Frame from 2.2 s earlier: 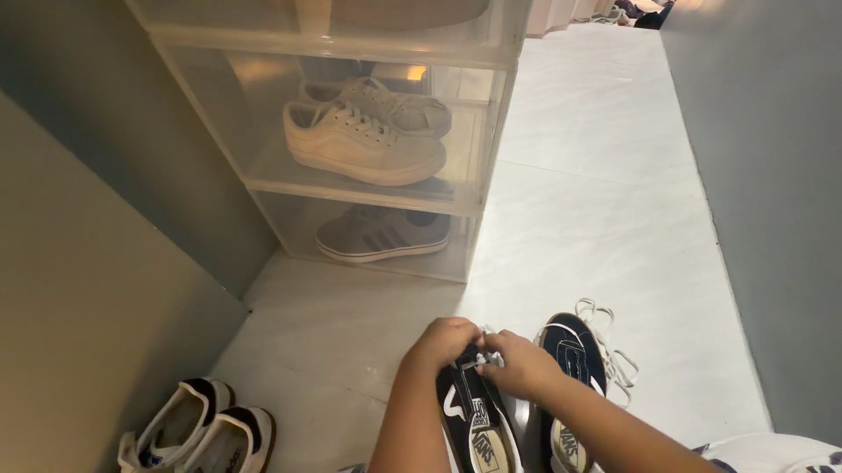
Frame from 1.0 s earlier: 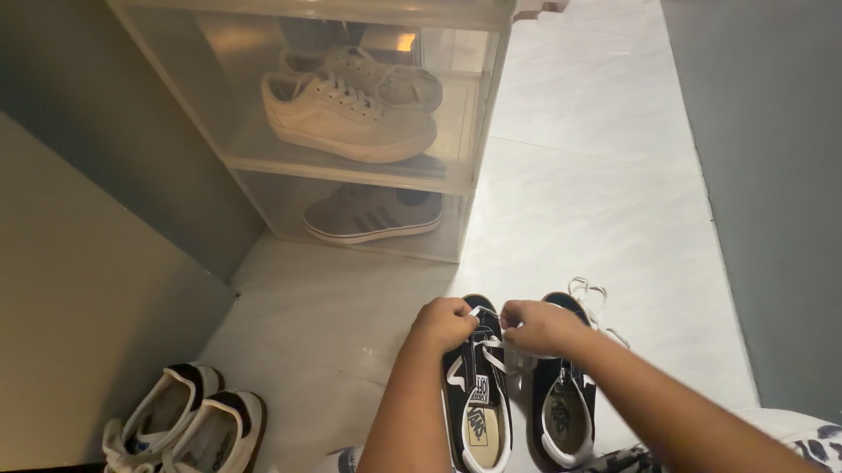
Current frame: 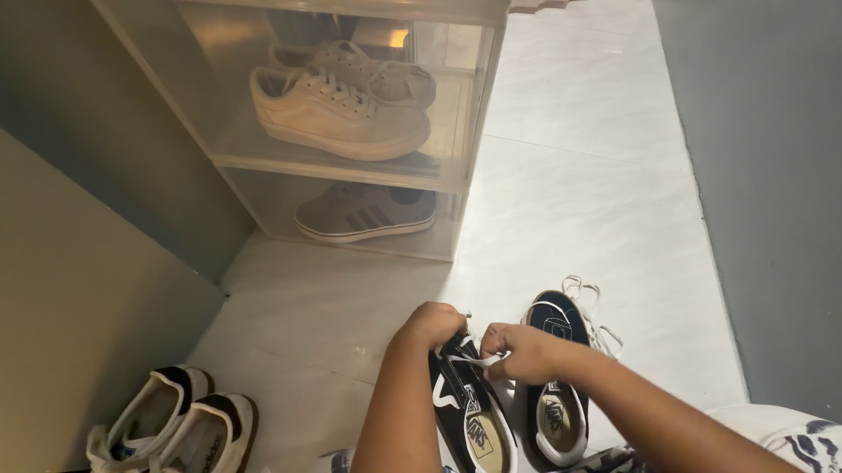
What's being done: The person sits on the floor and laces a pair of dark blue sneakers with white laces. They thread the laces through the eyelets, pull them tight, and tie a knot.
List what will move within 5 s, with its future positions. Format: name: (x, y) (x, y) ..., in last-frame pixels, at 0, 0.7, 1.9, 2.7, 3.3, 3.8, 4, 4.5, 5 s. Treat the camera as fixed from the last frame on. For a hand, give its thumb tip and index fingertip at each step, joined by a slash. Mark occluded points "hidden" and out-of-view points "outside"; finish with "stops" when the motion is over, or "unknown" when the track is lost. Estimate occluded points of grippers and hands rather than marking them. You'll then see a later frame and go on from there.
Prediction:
white shoelace: (482, 357) (472, 349) (466, 345) (464, 357) (465, 361) (465, 353) (464, 365) (475, 375) (472, 370)
left hand: (462, 328)/(460, 330) (462, 320)/(463, 330) (451, 337)/(446, 340) (456, 326)/(455, 340) (442, 320)/(443, 315) (457, 336)/(451, 336) (450, 339)/(450, 336) (457, 343)/(462, 339) (468, 329)/(459, 329)
right hand: (487, 380)/(490, 373) (474, 364)/(471, 331) (466, 372)/(462, 329) (473, 373)/(486, 369) (476, 381)/(486, 376) (485, 373)/(497, 374) (487, 385)/(500, 385) (485, 390)/(500, 386) (491, 386)/(497, 383)

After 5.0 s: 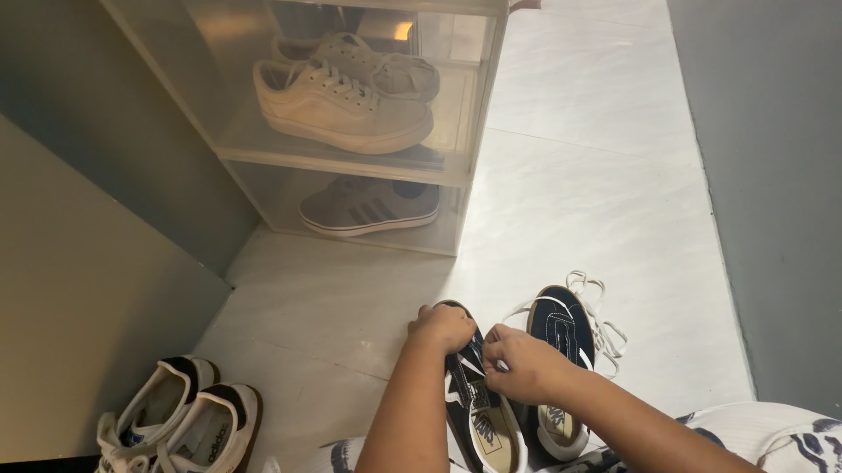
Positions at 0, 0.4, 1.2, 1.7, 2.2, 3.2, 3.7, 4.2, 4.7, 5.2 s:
dark blue Vans sneaker: (479, 392) (480, 393) (479, 390) (478, 387) (481, 387) hidden hidden hidden hidden (512, 439)
white shoelace: (475, 364) (478, 363) (481, 356) (497, 341) (492, 326) (511, 241) (535, 149) (497, 86) (478, 97) (531, 71)
left hand: (472, 324)/(463, 323) (468, 338)/(468, 332) (475, 340)/(461, 335) (455, 327)/(459, 325) (484, 355)/(478, 342) (531, 196)/(537, 212) (494, 187)/(499, 201) (464, 133)/(478, 130) (468, 119)/(477, 109) (447, 133)/(462, 132)
right hand: (494, 381)/(500, 377) (492, 378)/(498, 378) (497, 369)/(506, 371) (511, 333)/(514, 346) (485, 303)/(481, 307) (532, 172)/(528, 187) (589, 108)/(594, 115) (583, 64)/(570, 64) (511, 119)/(479, 121) (563, 20)/(551, 50)

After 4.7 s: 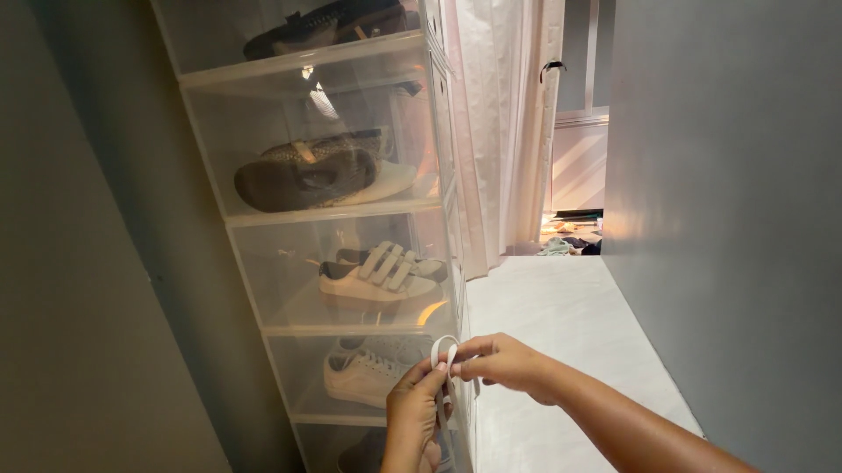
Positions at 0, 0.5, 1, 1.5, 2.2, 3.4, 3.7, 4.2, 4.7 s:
white shoelace: (446, 357) (470, 342) (501, 438) outside outside outside outside outside outside
left hand: (444, 367)/(449, 360) (437, 373)/(446, 370) outside outside outside outside outside outside outside
right hand: (458, 369)/(448, 369) (473, 326)/(472, 337) (509, 411)/(515, 419) outside outside outside outside outside outside

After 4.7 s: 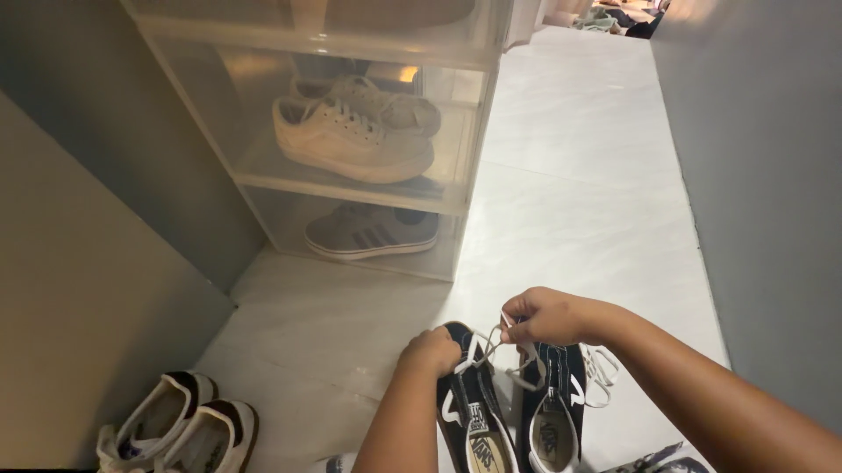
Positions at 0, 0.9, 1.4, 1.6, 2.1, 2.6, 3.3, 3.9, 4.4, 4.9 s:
dark blue Vans sneaker: (474, 405) hidden hidden hidden hidden hidden hidden (476, 420) (470, 404) (456, 400)
white shoelace: (492, 349) (519, 203) (542, 96) (528, 91) (511, 68) (548, 74) (556, 135) (501, 245) (346, 241) hidden
left hand: (451, 349)/(450, 341) (496, 176)/(493, 147) (507, 95)/(516, 107) (490, 101)/(504, 111) (492, 70)/(495, 53) (537, 15)/(543, 16) outside/(576, 4) (485, 43)/(491, 52) (216, 129)/(239, 114) unknown
right hand: (505, 340)/(516, 344) (529, 109)/(522, 138) (570, 20)/(544, 44) (552, 16)/(522, 29) outside/(504, 0) outside/(543, 2) outside (510, 177)/(495, 180) (501, 362)/(492, 354) (467, 367)/(463, 364)

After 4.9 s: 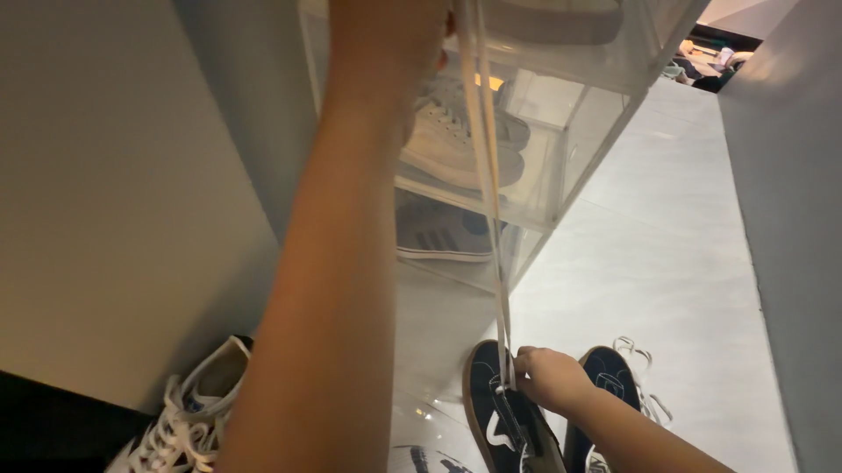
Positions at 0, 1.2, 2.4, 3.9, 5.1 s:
dark blue Vans sneaker: (507, 415) (504, 403) (502, 372) stops
white shoelace: hidden (540, 260) (692, 240) (713, 134) (761, 166)
right hand: (517, 385)/(512, 381) (520, 380)/(505, 356) (523, 368)/(522, 375) (813, 62)/(754, 79) (841, 52)/(777, 70)

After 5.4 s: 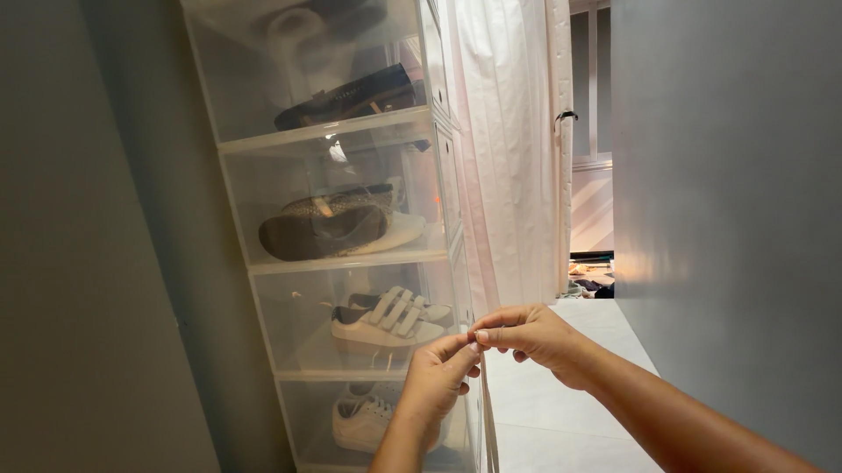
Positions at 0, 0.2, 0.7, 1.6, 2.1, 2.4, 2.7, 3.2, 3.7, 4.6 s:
white shoelace: (483, 384) (483, 389) (488, 409) (521, 390) (577, 448) outside outside outside outside outside
left hand: (479, 344)/(487, 348) (480, 347)/(487, 354) (483, 343)/(490, 350) outside outside outside outside outside outside outside
right hand: (477, 337)/(474, 340) (481, 342)/(475, 341) (490, 330)/(483, 330) (550, 301)/(535, 292) (620, 335)/(616, 332) outside outside outside outside outside

